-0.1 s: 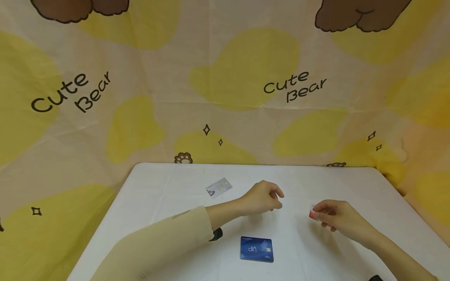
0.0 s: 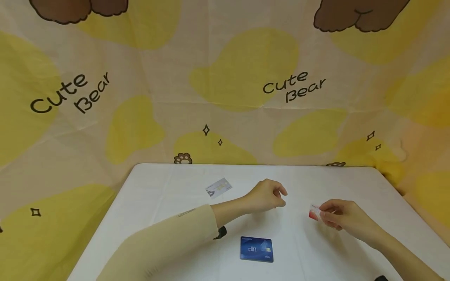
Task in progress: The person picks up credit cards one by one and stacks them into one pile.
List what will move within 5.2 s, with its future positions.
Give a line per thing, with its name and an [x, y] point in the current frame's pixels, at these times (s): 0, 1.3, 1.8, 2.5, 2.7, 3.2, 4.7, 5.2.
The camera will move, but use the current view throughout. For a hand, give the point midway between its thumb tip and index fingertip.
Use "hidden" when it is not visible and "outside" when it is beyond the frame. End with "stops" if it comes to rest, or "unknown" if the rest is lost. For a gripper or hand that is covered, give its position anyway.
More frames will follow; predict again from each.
white card with red circles: [323, 216] [322, 217] [313, 218] [312, 218] [311, 218] [307, 215] [283, 224] [270, 231]
left hand: [283, 202] [300, 205] [297, 211] [296, 214] [294, 214] [291, 209] [268, 218] [255, 225]
right hand: [318, 213] [327, 220] [319, 222] [317, 222] [317, 219] [316, 214] [293, 221] [281, 228]

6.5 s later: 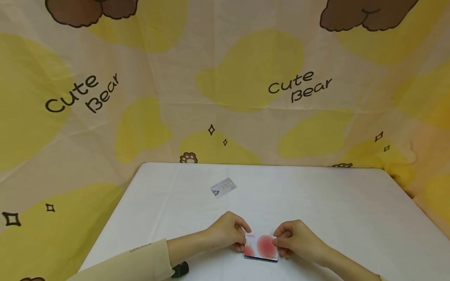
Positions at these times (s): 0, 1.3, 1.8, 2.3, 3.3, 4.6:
left hand: [246, 239] [245, 244] [245, 244] [237, 225] [216, 190] [213, 193]
right hand: [271, 243] [269, 245] [270, 246] [270, 229] [252, 190] [239, 187]

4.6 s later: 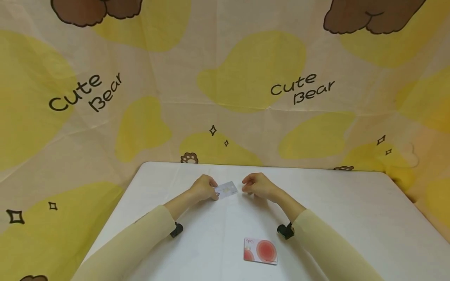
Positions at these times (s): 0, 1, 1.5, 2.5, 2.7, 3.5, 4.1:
silver VIP card: [226, 190] [226, 194] [227, 193] [240, 193] [243, 196] [255, 219] [259, 239]
left hand: [214, 194] [215, 197] [215, 195] [227, 191] [230, 194] [241, 215] [245, 235]
right hand: [240, 188] [233, 195] [234, 194] [249, 188] [252, 191] [265, 215] [270, 236]

